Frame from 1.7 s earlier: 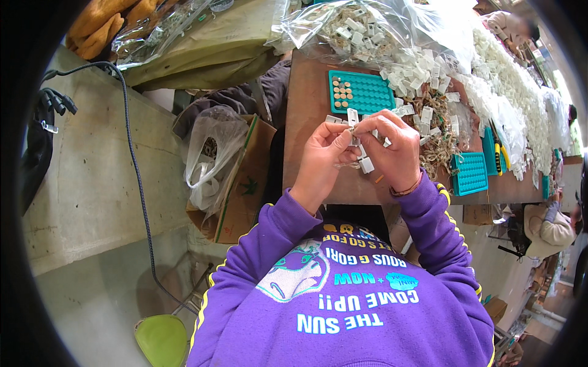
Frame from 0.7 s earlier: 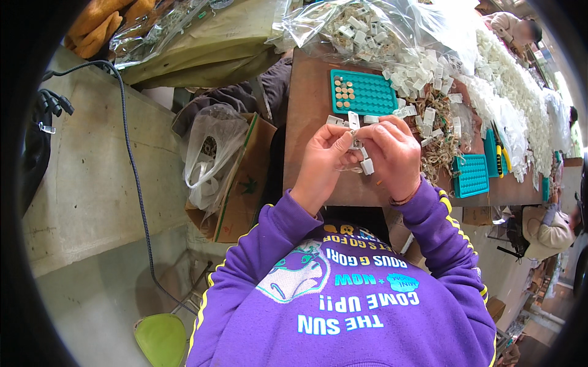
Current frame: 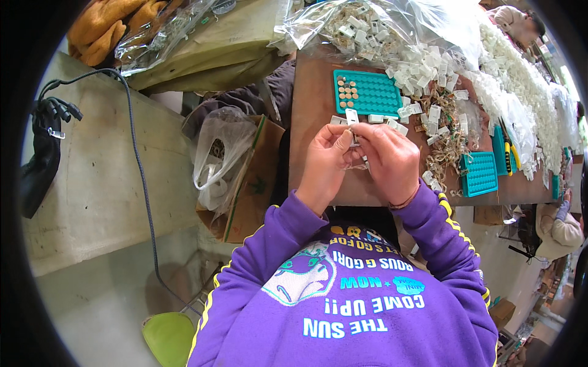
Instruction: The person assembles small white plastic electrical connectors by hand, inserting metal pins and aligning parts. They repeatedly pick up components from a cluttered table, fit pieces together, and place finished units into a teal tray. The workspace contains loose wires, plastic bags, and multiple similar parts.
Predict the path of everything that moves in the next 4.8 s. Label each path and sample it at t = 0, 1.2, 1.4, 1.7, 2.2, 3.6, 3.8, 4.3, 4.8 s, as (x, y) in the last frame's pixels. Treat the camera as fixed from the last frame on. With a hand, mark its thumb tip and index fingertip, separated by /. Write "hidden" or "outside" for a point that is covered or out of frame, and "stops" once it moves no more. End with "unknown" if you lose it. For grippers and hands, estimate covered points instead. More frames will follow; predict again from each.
white plastic battery case with wire: (353, 128) (353, 126) (357, 132) (359, 136) (352, 122) (365, 149) (358, 138) (357, 141) (360, 146)
left hand: (344, 129)/(348, 129) (348, 133)/(351, 133) (350, 135)/(352, 132) (351, 137)/(355, 134) (346, 130)/(350, 129) (351, 142)/(370, 139) (345, 134)/(355, 128) (343, 139)/(353, 132) (349, 142)/(355, 134)
right hand: (363, 144)/(356, 124) (363, 149)/(354, 126) (367, 136)/(360, 113) (367, 138)/(358, 114) (360, 147)/(352, 127) (371, 160)/(365, 137) (393, 139)/(395, 120) (383, 157)/(379, 148) (384, 137)/(382, 135)

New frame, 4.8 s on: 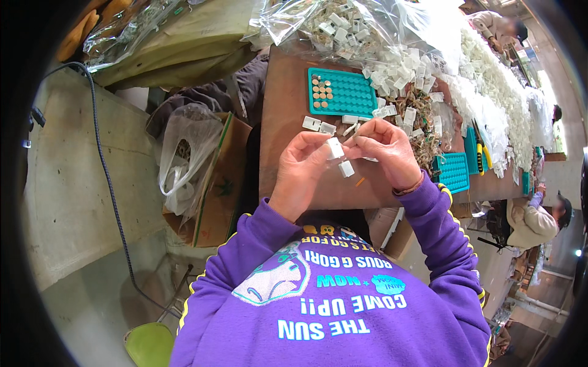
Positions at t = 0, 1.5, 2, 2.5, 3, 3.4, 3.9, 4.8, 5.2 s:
clear plastic bag of wired cases: (340, 30) (340, 30) (340, 30) (340, 30) (340, 30) (340, 30) (340, 30) (340, 30) (334, 14)
left hand: (323, 145)/(329, 136) (334, 147)/(341, 139) (328, 144)/(339, 138) unknown
right hand: (359, 139)/(356, 137) (352, 151)/(350, 145) (347, 150)/(349, 147) (346, 147)/(350, 145) (342, 155)/(345, 149) (392, 165)/(397, 154) (395, 182)/(396, 179) (384, 58)/(398, 52) outside/(381, 5)

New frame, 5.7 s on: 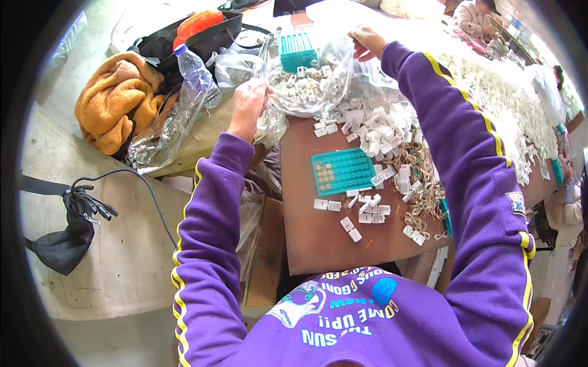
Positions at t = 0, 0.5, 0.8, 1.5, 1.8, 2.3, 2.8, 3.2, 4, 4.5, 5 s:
white hinged plastic battery case: hidden hidden (252, 91) (296, 209) (316, 216) (333, 199) (333, 196) (330, 203) (341, 213) (349, 214) (353, 224)
clear plastic bag of wired cases: (308, 84) (313, 82) (317, 113) stops
coiled light wire with small circuit board: hidden hidden hidden hidden hidden hidden hidden hidden (396, 199) (368, 237) (368, 254)
heap of empty white plastic cases: (383, 126) (386, 114) (386, 117) (394, 139) stops
left hand: (262, 80)/(266, 88) (255, 63)/(267, 58) (259, 83)/(273, 80) (295, 190)/(298, 182) (329, 215)/(330, 203) (344, 202)/(341, 192) (344, 199)/(342, 187) (340, 204)/(342, 192) (344, 220)/(349, 205) (350, 224)/(344, 214) (356, 236)/(348, 228)
right hand: (343, 27)/(349, 39) (319, 134)/(315, 130) (347, 136)/(343, 133) (392, 136)/(389, 127) (415, 140)/(401, 131) (386, 194)/(384, 190) (376, 179)/(371, 171) (393, 175)/(390, 175) (407, 183)/(397, 178) (366, 218)/(361, 217) (362, 238)/(363, 235)

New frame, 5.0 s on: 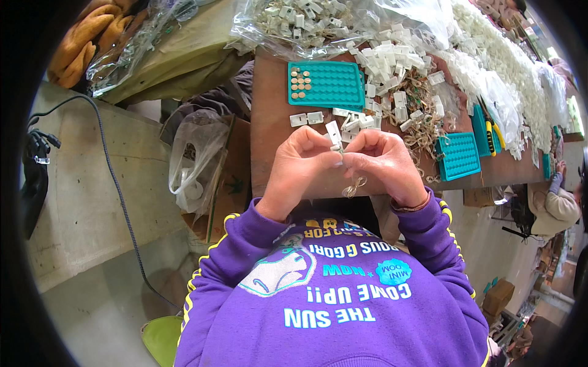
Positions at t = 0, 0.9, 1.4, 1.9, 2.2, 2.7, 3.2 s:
white hinged plastic battery case: (336, 142) (325, 140) (320, 136) (317, 137) (288, 109) (290, 102) (288, 103)
coiled light wire with small circuit board: (351, 182) (344, 177) (336, 181) (325, 179) (302, 149) hidden hidden
left hand: (338, 158)/(329, 147) (326, 148)/(316, 144) (323, 145)/(312, 144) (306, 141)/(313, 142) (279, 114)/(286, 112) (280, 106)/(285, 105) (279, 108)/(283, 106)
right hand: (346, 160)/(347, 157) (340, 163)/(335, 163) (335, 159)/(336, 159) (323, 164)/(324, 163) (333, 118)/(331, 109) (311, 72)/(313, 71) (320, 71)/(317, 69)

